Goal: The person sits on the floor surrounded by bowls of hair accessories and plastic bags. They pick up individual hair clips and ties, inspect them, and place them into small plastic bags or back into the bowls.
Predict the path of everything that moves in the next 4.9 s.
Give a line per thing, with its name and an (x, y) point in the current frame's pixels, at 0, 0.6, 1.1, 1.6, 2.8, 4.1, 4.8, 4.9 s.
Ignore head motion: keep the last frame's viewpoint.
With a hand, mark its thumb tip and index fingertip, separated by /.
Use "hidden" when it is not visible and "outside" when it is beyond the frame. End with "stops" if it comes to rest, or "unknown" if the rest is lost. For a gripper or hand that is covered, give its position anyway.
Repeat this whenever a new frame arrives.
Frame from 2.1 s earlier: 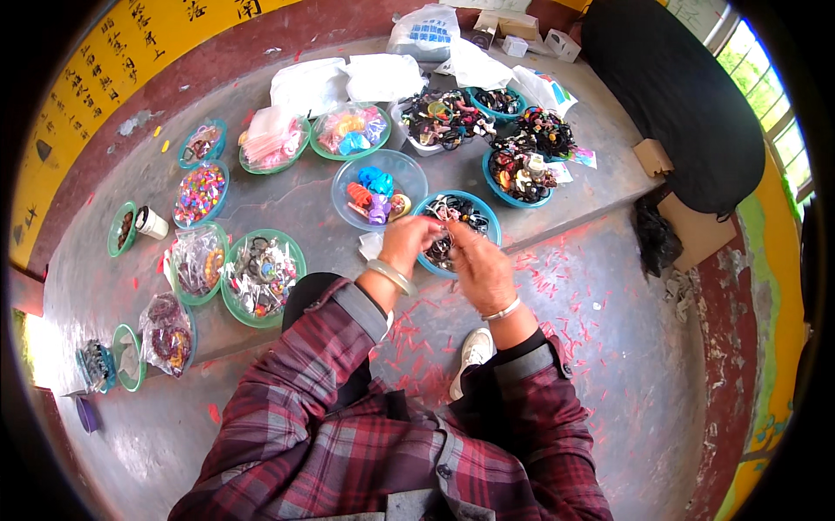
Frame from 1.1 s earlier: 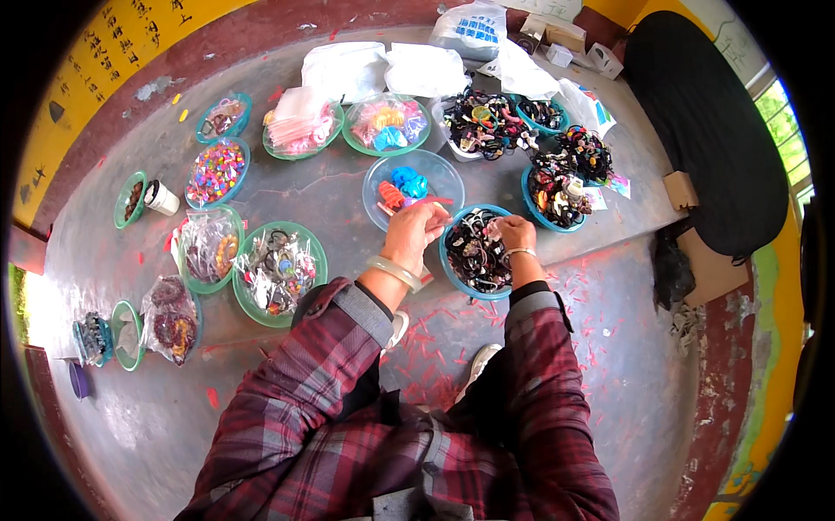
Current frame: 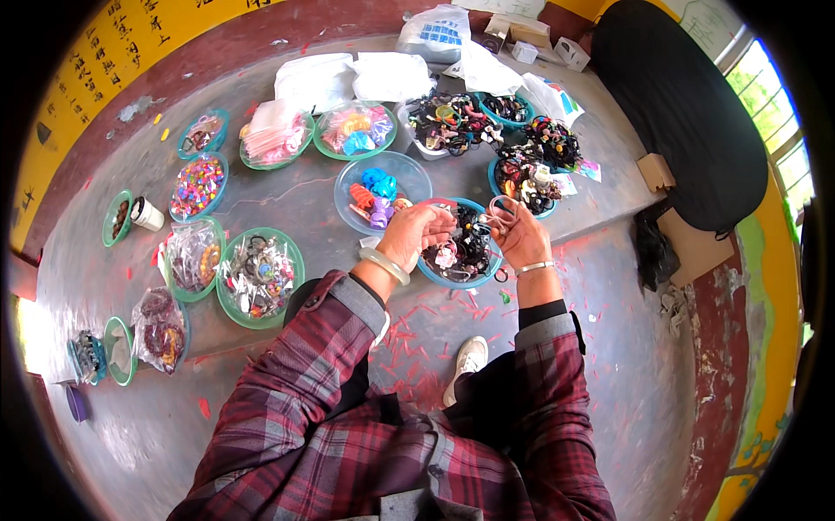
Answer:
small clear plastic bag with red strip: (442, 215) (481, 244) (482, 252) (483, 258) stops
pinkish-brown hair tie with ornament: (501, 211) (510, 236) (493, 243) (494, 250) (483, 262) stops
left hand: (435, 210)/(450, 215) (475, 238)/(483, 241) (481, 243)/(490, 250) (486, 246)/(496, 255) (488, 244)/(498, 253) (490, 259)/(503, 256) (486, 248)/(499, 251) (486, 246)/(499, 250)
right hand: (520, 205)/(508, 203) (509, 245)/(524, 222) (499, 248)/(499, 226) (496, 263)/(500, 235) (505, 257)/(502, 248) stops

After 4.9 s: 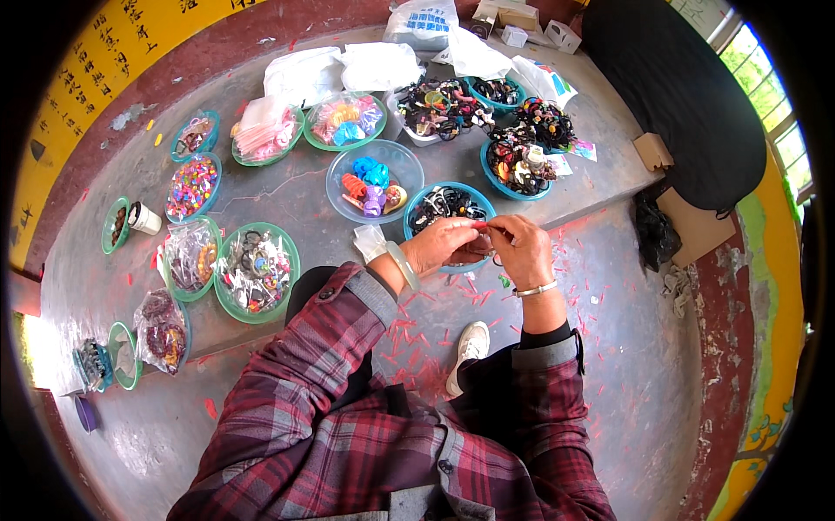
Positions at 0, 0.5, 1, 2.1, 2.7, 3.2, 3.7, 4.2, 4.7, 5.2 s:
small clear plastic bag with red strip: (471, 245) (470, 246) (466, 243) (465, 246) (466, 245) (464, 251) (470, 238) (468, 236) (469, 234) (467, 227)
left hand: (476, 226)/(491, 231) (475, 225)/(486, 234) (470, 219)/(482, 230) (470, 219)/(481, 229) (471, 216)/(480, 229) (473, 223)/(482, 236) (456, 205)/(471, 213) (458, 204)/(474, 209) (468, 218)/(475, 220) (460, 212)/(467, 213)
right hand: (495, 233)/(494, 225) (491, 236)/(485, 233) (495, 240)/(484, 219) (484, 255)/(470, 210) (500, 242)/(489, 203) (490, 256)/(470, 218) (502, 230)/(504, 204) (485, 229)/(484, 226) stops

